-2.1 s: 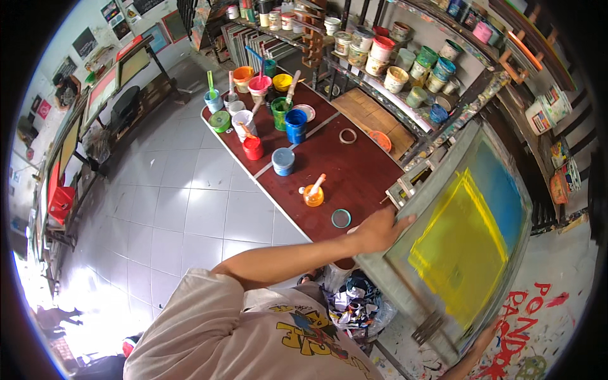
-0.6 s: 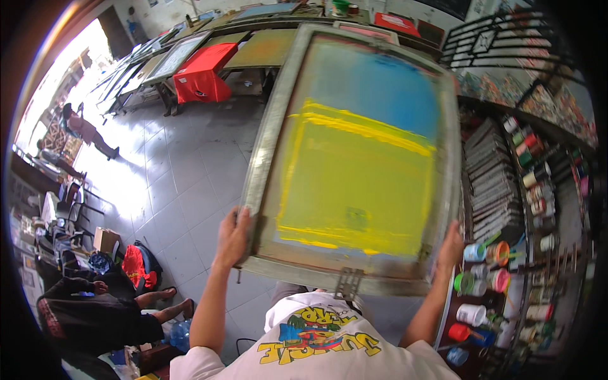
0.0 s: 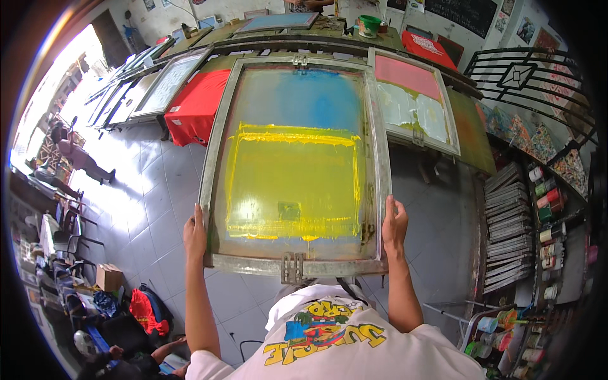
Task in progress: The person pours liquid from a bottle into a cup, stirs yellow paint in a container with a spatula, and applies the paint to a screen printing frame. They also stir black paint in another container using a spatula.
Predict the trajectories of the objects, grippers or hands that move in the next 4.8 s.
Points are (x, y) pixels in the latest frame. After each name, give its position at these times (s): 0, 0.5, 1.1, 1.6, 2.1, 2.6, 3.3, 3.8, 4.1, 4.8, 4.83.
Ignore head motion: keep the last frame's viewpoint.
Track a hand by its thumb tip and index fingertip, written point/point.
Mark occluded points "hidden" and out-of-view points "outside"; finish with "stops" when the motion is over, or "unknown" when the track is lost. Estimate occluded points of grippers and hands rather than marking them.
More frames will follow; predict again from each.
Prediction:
screen printing frame with yellow and blue mesh: (295, 158) (293, 86) (300, 77) (310, 81) stops
left hand: (197, 203)/(203, 224) (215, 112)/(212, 130) (235, 103)/(231, 117) (269, 84)/(273, 78) (304, 339)/(339, 352) (385, 366)/(389, 362) outside outside outside outside outside
right hand: (391, 194)/(390, 198) (346, 117)/(355, 127) (343, 98)/(358, 111) (340, 125)/(344, 130) (341, 352)/(352, 324) outside outside outside outside outside outside

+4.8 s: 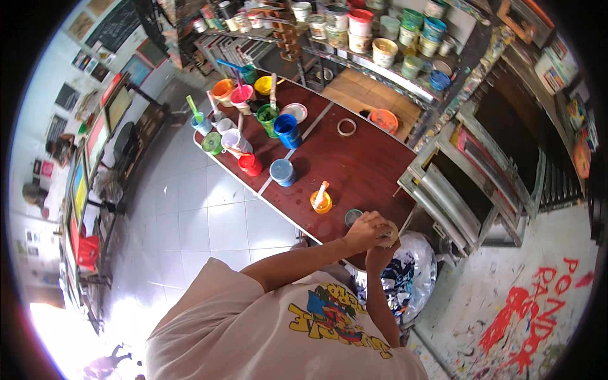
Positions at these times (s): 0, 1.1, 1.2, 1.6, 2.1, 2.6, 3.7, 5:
yellow paint container: (264, 86) (264, 86) (264, 86) (264, 86) (264, 86) (269, 83) (110, 209) (77, 240)
wooden spatula with yellow paint: (277, 82) (277, 82) (277, 82) (277, 82) (277, 82) (277, 82) (277, 82) (78, 230)
left hand: (384, 243)/(388, 234) (266, 233)/(265, 233) (239, 231)/(244, 234) (204, 238)/(203, 239) (206, 246)/(207, 254) (203, 265)/(202, 270) (121, 215)/(135, 199) (80, 246)/(79, 237)
right hand: (371, 237)/(393, 233) (339, 255)/(340, 261) (339, 228)/(338, 236) (336, 120)/(342, 126) (283, 105)/(291, 78) (276, 98)/(283, 80) (130, 222)/(120, 176) (79, 225)/(77, 224)

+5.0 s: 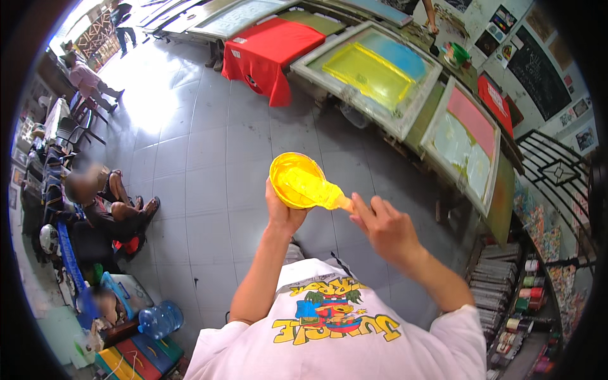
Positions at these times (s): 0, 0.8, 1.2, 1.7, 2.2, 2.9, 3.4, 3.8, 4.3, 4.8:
yellow paint container: (296, 180) (316, 66) (343, 50) (350, 42) (345, 37) (319, 47) (320, 47) (319, 49) (323, 44) (324, 47)
wooden spatula with yellow paint: (333, 198) (360, 89) (354, 72) (361, 74) (388, 89) (406, 98) (424, 93) (416, 84) (386, 63) (368, 55)
left hand: (276, 170)/(302, 161) (300, 62)/(319, 66) (327, 47)/(343, 50) (340, 42)/(355, 46) (339, 41)/(351, 51) (321, 54)/(329, 59) (321, 55)/(331, 60) (320, 56)/(329, 61) (321, 52)/(334, 56) (323, 54)/(336, 58)
right hand: (353, 220)/(356, 198) (384, 104)/(386, 95) (366, 80)/(361, 88) (373, 83)/(368, 92) (390, 94)/(394, 102) (409, 102)/(412, 108) (434, 98)/(436, 99) (427, 86)/(429, 87) (398, 64)/(400, 66) (378, 58)/(380, 58)

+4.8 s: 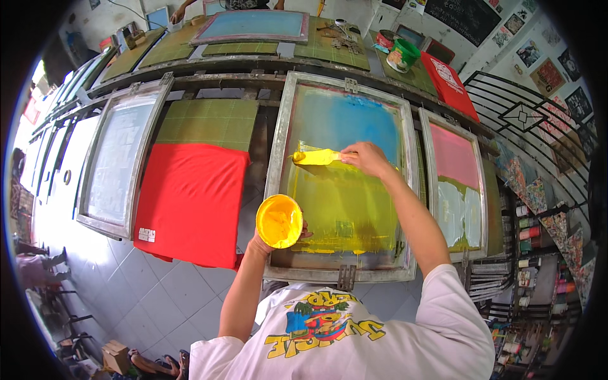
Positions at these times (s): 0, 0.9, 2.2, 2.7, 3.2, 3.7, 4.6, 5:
yellow paint container: (279, 221) (309, 189) (315, 197) (296, 197) (251, 218) (245, 232) (243, 227) (229, 206)
wooden spatula with yellow paint: (324, 157) (362, 219) (349, 223) (391, 230) (419, 253) (388, 252) (322, 260) (302, 258)
left hand: (271, 205)/(295, 206) (293, 170)/(321, 177) (298, 183)/(322, 182) (281, 188)/(302, 186) (254, 211)/(274, 205) (244, 222)/(264, 213) (243, 216)/(260, 207) (231, 199)/(249, 189)
right hand: (342, 159)/(343, 152) (396, 242)/(391, 231) (375, 243)/(377, 231) (412, 249)/(416, 240) (435, 261)/(438, 255) (408, 261)/(409, 253) (336, 277)/(343, 272) (307, 280)/(314, 279)

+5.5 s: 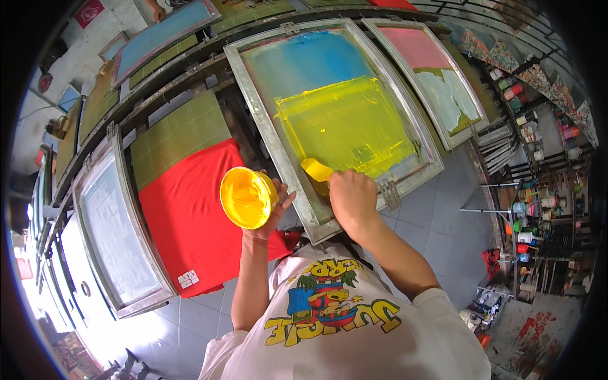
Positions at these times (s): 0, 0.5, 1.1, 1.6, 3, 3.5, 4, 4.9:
yellow paint container: (248, 198) (258, 215) (261, 213) (280, 173) (278, 178) (278, 203) (284, 205) (297, 196)
wooden spatula with yellow paint: (321, 172) (290, 119) (290, 115) (337, 115) (411, 103) (394, 91) (394, 76) (324, 79)
left hand: (246, 189)/(262, 171) (248, 205)/(271, 190) (252, 203)/(272, 190) (256, 171)/(282, 157) (269, 175)/(288, 160) (273, 194)/(283, 175) (273, 196)/(287, 177) (278, 188)/(302, 170)
right hand: (336, 182)/(339, 187) (309, 111)/(308, 112) (302, 118)/(309, 115) (367, 140)/(371, 128) (430, 116)/(430, 109) (411, 95)/(412, 92) (413, 76)/(410, 70) (341, 68)/(338, 62)

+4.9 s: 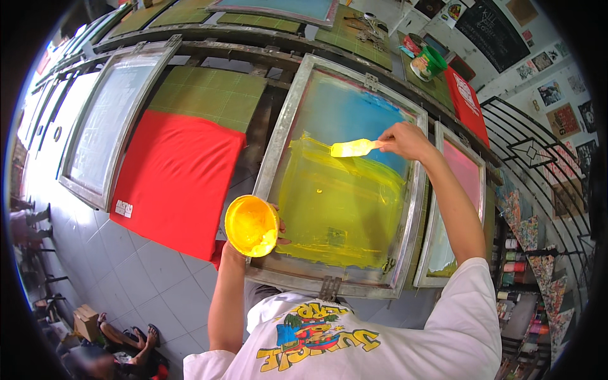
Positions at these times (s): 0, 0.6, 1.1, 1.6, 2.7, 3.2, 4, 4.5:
yellow paint container: (252, 226) (257, 224) (290, 203) (295, 202) (230, 244) (225, 249) (242, 241) (225, 247)
wooden spatula with yellow paint: (359, 148) (331, 134) (340, 217) (387, 249) (370, 255) (325, 247) (395, 251) (343, 238)
left hand: (243, 206)/(274, 208) (246, 204)/(277, 206) (267, 190)/(297, 189) (283, 189)/(312, 195) (224, 232)/(250, 233) (216, 238)/(246, 237) (242, 235)/(263, 236) (216, 235)/(243, 236)
right hand: (381, 150)/(383, 142) (358, 138)/(359, 131) (386, 238)/(385, 232) (417, 272)/(419, 266) (390, 264)/(392, 256) (345, 256)/(349, 248) (412, 266)/(415, 258) (366, 248)/(368, 239)

